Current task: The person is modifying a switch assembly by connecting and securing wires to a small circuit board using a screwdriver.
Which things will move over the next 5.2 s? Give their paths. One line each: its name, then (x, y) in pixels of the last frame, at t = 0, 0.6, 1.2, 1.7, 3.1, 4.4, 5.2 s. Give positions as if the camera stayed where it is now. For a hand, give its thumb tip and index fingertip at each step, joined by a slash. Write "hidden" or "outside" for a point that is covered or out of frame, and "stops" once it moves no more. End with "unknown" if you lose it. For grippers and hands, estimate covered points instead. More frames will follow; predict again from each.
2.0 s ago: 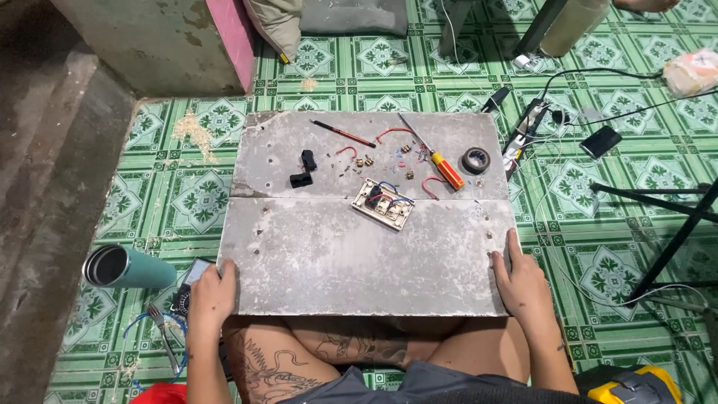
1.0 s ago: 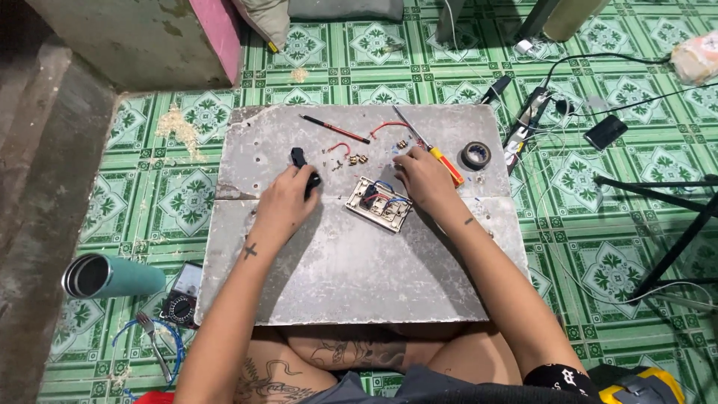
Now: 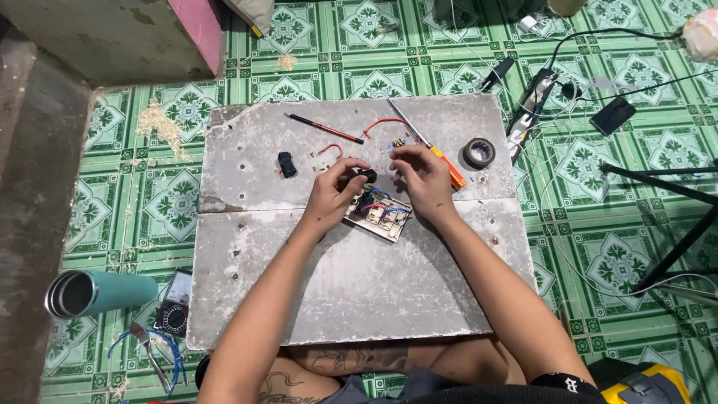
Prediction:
left hand: (366, 173)/(369, 166) (374, 182)/(363, 167) (364, 179)/(368, 162) (372, 185)/(373, 167) (366, 180)/(370, 160) (352, 172)/(351, 164) (355, 176)/(355, 166)
right hand: (392, 165)/(393, 154) (396, 167)/(388, 156) (387, 170)/(390, 161) (384, 174)/(386, 166) (389, 175)/(378, 168) (378, 182)/(371, 169) (370, 193)/(368, 185)

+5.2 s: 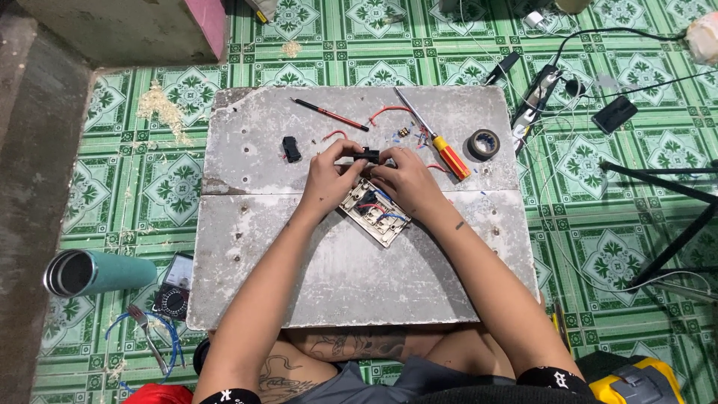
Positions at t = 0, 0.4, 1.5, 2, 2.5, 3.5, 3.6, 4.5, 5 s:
black switch module: (366, 156) (365, 155) (373, 161) (377, 165) (375, 165) (373, 164) (373, 164) (383, 166) (391, 157)
left hand: (360, 162)/(360, 152) (361, 162)/(361, 153) (370, 165)/(367, 153) (368, 174)/(371, 154) (368, 173)/(373, 155) (367, 171)/(376, 154) (368, 171)/(376, 153) (378, 182)/(378, 149) (369, 219)/(373, 169)
right hand: (373, 180)/(372, 172) (377, 179)/(375, 170) (400, 152)/(397, 137) (391, 162)/(390, 148) (387, 167)/(386, 160) (385, 169)/(381, 165) (386, 169)/(381, 164) (389, 180)/(393, 160) (399, 169)/(400, 153)

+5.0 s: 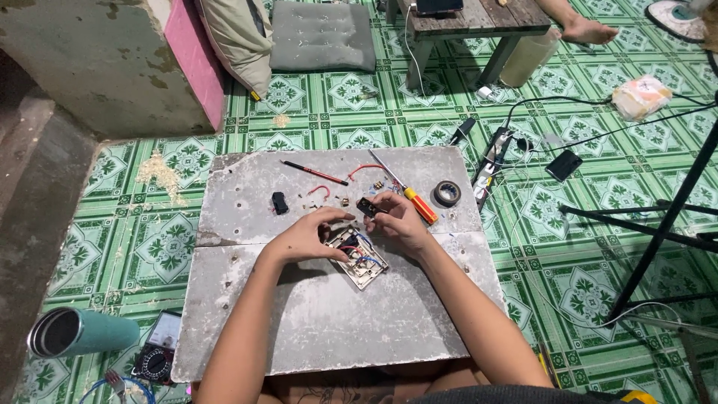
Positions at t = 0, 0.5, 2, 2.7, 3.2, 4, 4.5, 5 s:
white switch plate with wires: (359, 257) (358, 256) (344, 218) (344, 214) (344, 214) (350, 217) stops
black switch module: (367, 208) (366, 208) (381, 200) (365, 217) (358, 222) stops
left hand: (349, 262)/(351, 219) (351, 274)/(361, 225) (348, 236)/(337, 200) (352, 234)/(341, 196) (351, 235)/(342, 196) (358, 240)/(349, 200) (357, 241)/(350, 202) (356, 246)/(351, 204)
right hand: (374, 217)/(375, 204) (378, 212)/(378, 200) (382, 213)/(385, 185) (366, 232)/(366, 198) (357, 235)/(356, 205) (362, 229)/(365, 204) (361, 229)/(357, 204) (364, 233)/(358, 207)

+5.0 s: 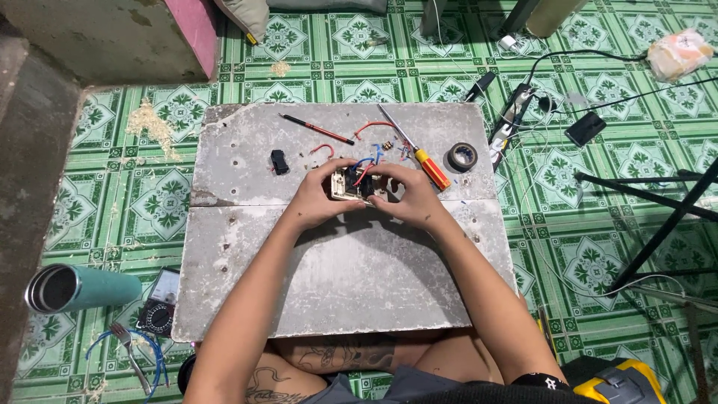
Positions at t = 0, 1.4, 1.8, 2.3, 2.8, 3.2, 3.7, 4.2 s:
white switch plate with wires: (357, 183) (351, 178) (350, 189) (341, 183) (325, 171) (324, 172) (328, 175) (343, 176)
black switch module: (366, 185) (363, 183) (368, 187) (364, 185) (372, 177) (382, 170) (376, 165) (366, 180)
left hand: (362, 210)/(358, 165) (369, 201)/(350, 145) (368, 185)/(345, 150) (348, 162)/(331, 147) (312, 144)/(319, 141) (307, 146)/(317, 140) (306, 148)/(314, 138) (340, 173)/(338, 141)
right hand: (371, 197)/(366, 168) (365, 197)/(368, 167) (358, 198)/(357, 179) (372, 188)/(362, 177) (381, 180)/(373, 168) (389, 175)/(382, 160) (384, 176)/(378, 145) (367, 194)/(370, 159)

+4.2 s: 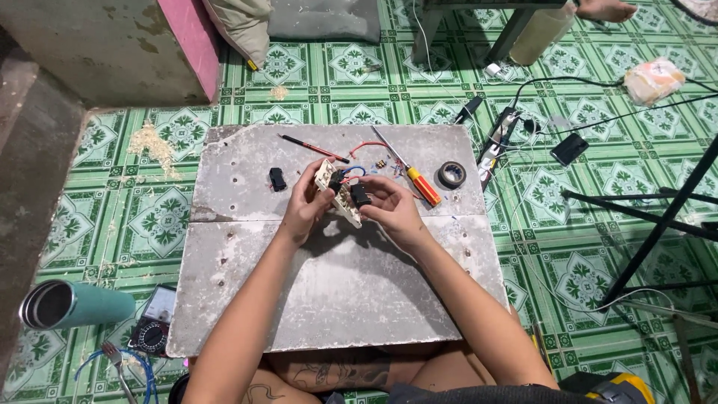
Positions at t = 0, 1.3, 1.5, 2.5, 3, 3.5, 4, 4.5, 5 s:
white switch plate with wires: (338, 192) (346, 194) (345, 194) (335, 245) (340, 241) (339, 227) (341, 228) (345, 223) (348, 228)
black switch module: (359, 195) (358, 201) (357, 201) (346, 243) (352, 239) (349, 227) (350, 226) hidden hidden
left hand: (335, 189)/(333, 159) (351, 211)/(343, 162) (348, 212)/(342, 165) (317, 181)/(319, 183) (324, 214)/(321, 216) (327, 174)/(329, 188) (320, 168)/(325, 185) (333, 175)/(335, 192) (355, 192)/(347, 207)
right hand: (361, 209)/(363, 176) (354, 212)/(360, 180) (354, 213)/(361, 181) (349, 260)/(341, 231) (354, 255)/(349, 230) (352, 243)/(354, 218) (349, 237)/(348, 220) (357, 219)/(355, 214) (351, 209)/(350, 205)

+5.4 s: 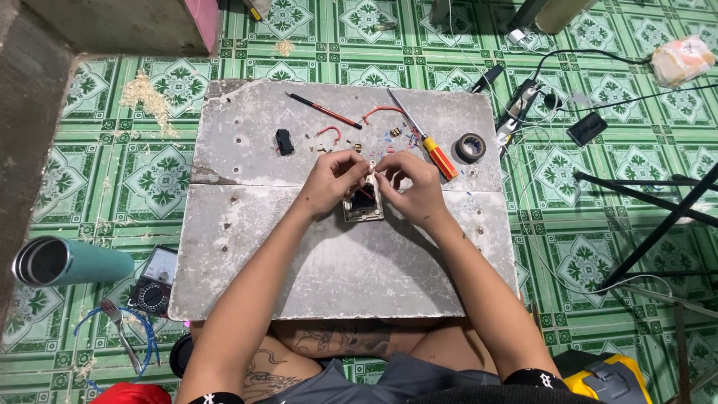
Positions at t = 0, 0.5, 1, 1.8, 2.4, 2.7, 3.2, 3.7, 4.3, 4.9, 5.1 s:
screwdriver with red and yellow handle: (433, 150) (433, 150) (433, 150) (433, 150) (433, 150) (433, 150) (433, 150) (433, 150) (432, 143) (386, 153) (375, 161)
left hand: (371, 160)/(367, 174) (368, 179)/(369, 154) (361, 205)/(376, 153) (364, 203)/(367, 176) (364, 201)/(363, 179) (364, 202)/(365, 178) (363, 201)/(364, 178) (363, 201)/(364, 179) (362, 204)/(369, 159) (359, 162)/(366, 131) (345, 155)/(347, 150)
right hand: (375, 173)/(377, 169) (379, 190)/(379, 183) (380, 194)/(380, 186) (378, 196)/(375, 190) (376, 202)/(374, 194) (377, 200)/(375, 192) (373, 203)/(376, 196) (383, 190)/(379, 183) (434, 153)/(434, 133) (387, 161)/(383, 152) (379, 169)/(370, 166)

